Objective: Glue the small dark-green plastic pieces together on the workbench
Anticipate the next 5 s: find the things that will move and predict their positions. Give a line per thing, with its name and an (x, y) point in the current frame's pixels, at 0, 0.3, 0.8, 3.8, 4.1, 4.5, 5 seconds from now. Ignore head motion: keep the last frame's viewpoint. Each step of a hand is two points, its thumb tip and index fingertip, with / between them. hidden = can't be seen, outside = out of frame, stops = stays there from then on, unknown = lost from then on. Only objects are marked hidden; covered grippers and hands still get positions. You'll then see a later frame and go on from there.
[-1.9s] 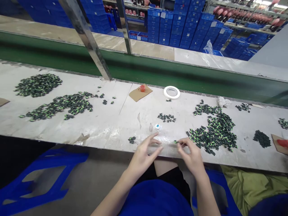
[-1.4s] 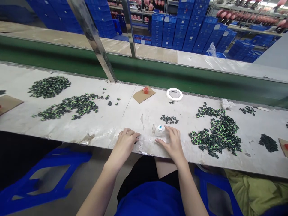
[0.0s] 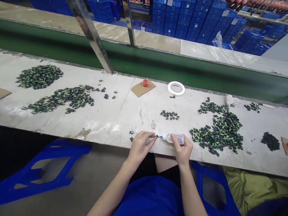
small glue bottle with blue tip: (175, 139) (174, 138) (174, 139) (160, 124) stops
small dark-green plastic piece: (157, 137) (157, 136) (157, 137) (159, 124) (163, 130) (165, 132) (165, 133)
tiny dark plastic part: hidden hidden hidden (177, 126) (169, 130) (167, 132) hidden
left hand: (154, 138)/(155, 135) (154, 138)/(156, 136) (154, 137)/(155, 136) (157, 126)/(159, 124) (161, 131)/(164, 127) (164, 133)/(168, 129) (164, 135)/(166, 132)
right hand: (172, 135)/(173, 141) (171, 134)/(173, 142) (172, 134)/(175, 144) (178, 133)/(178, 125) (172, 134)/(167, 131) (168, 133)/(163, 128) (168, 137)/(164, 134)

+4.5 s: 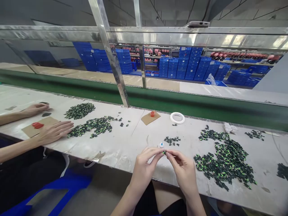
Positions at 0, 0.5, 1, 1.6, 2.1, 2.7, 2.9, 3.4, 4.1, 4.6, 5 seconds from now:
small glue bottle with blue tip: (162, 146) (162, 146) (162, 146) (162, 146) (161, 147) (181, 159) (178, 164) (175, 162) (177, 163) (162, 149) (165, 151)
small dark-green plastic piece: (164, 152) (165, 154) (167, 160) hidden hidden hidden hidden hidden hidden hidden hidden
left hand: (163, 153)/(167, 150) (163, 156)/(166, 154) (166, 162)/(167, 159) (146, 157)/(150, 155) (135, 155)/(142, 155) (159, 163)/(160, 159) (158, 162)/(161, 157) (160, 162)/(160, 159) (160, 161)/(160, 160) (158, 164)/(159, 161) (159, 165)/(161, 163)
right hand: (166, 153)/(163, 150) (167, 158)/(164, 156) (169, 164)/(167, 163) (204, 162)/(205, 160) (158, 150)/(163, 145) (181, 159)/(180, 160) (178, 161)/(177, 164) (174, 159)/(174, 168) (177, 159)/(178, 170) (159, 152)/(164, 145) (169, 158)/(172, 145)

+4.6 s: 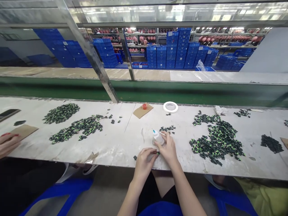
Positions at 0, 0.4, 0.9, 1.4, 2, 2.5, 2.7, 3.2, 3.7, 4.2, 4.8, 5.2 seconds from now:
small dark-green plastic piece: (158, 152) (158, 153) (157, 150) (160, 149) (161, 153) (162, 156) (162, 156) (164, 156) (176, 159) (187, 147) hidden hidden
pile of green and black plastic pieces: (219, 139) (219, 139) (219, 139) (219, 139) (219, 139) (219, 139) (219, 139) (219, 139) (219, 139) (220, 136) (221, 134) (223, 134)
left hand: (156, 153)/(157, 151) (157, 154)/(159, 152) (155, 152)/(157, 150) (157, 151)/(160, 148) (160, 154)/(162, 152) (161, 158)/(164, 155) (161, 158)/(163, 155) (163, 158)/(165, 155) (176, 162)/(174, 155) (172, 171)/(172, 163) (147, 165)/(147, 161) (137, 160)/(137, 156)
right hand: (156, 142)/(160, 134) (166, 146)/(169, 133) (175, 132)/(172, 133) (163, 151)/(159, 148) (164, 155)/(159, 153) (164, 158)/(161, 157) (164, 159)/(161, 158) (166, 159)/(163, 158) (179, 163)/(175, 162) (186, 149)/(181, 143) (191, 128)/(187, 124) (202, 119)/(201, 116)

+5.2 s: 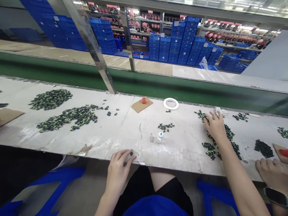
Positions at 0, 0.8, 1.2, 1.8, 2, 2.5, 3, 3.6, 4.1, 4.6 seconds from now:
small glue bottle with blue tip: (160, 137) (172, 141) (179, 150) (172, 152) (171, 152) (171, 152) (169, 138) (158, 136) stops
small dark-green plastic piece: (131, 154) (149, 148) (155, 149) (157, 148) (157, 148) (157, 148) (157, 148) (157, 148) (156, 148) (155, 147)
tiny dark plastic part: hidden hidden hidden hidden hidden hidden hidden hidden (167, 127) (181, 125)
pile of green and black plastic pieces: (222, 137) (219, 131) stops
left hand: (134, 156)/(133, 152) (148, 151)/(150, 145) (154, 150)/(156, 147) (154, 148)/(155, 146) (154, 148)/(156, 146) (154, 148)/(156, 147) (154, 149)/(155, 147) (155, 150)/(157, 147) (155, 149)/(156, 147) (153, 148)/(154, 146)
right hand: (203, 120)/(202, 116) (167, 145)/(171, 143) (179, 147)/(176, 148) (171, 150)/(170, 152) (170, 150)/(169, 152) (171, 149)/(170, 155) (166, 143)/(172, 142) (171, 132)/(166, 132) (168, 129)/(166, 131) (182, 127)/(179, 125)

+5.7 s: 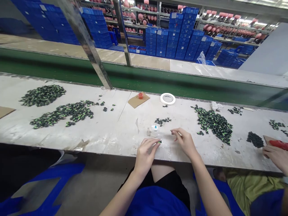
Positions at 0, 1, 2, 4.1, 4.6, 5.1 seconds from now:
small dark-green plastic piece: (160, 142) (159, 145) (177, 154) hidden hidden hidden
tiny dark plastic part: (172, 133) (161, 146) hidden hidden hidden hidden
left hand: (159, 144)/(162, 141) (158, 148)/(160, 143) (170, 162)/(166, 149) unknown
right hand: (173, 131)/(169, 132) (163, 148)/(159, 147) (181, 155)/(178, 153) unknown

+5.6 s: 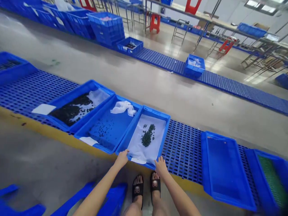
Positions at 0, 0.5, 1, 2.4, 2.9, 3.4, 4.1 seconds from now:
white cloth holding dark-green pieces: (147, 138) (147, 138) (149, 128) hidden hidden hidden hidden
left hand: (123, 159)/(128, 154) (135, 140)/(135, 137) (143, 126)/(142, 123) unknown
right hand: (158, 170)/(155, 163) (156, 148)/(155, 149) (158, 127)/(158, 127) unknown

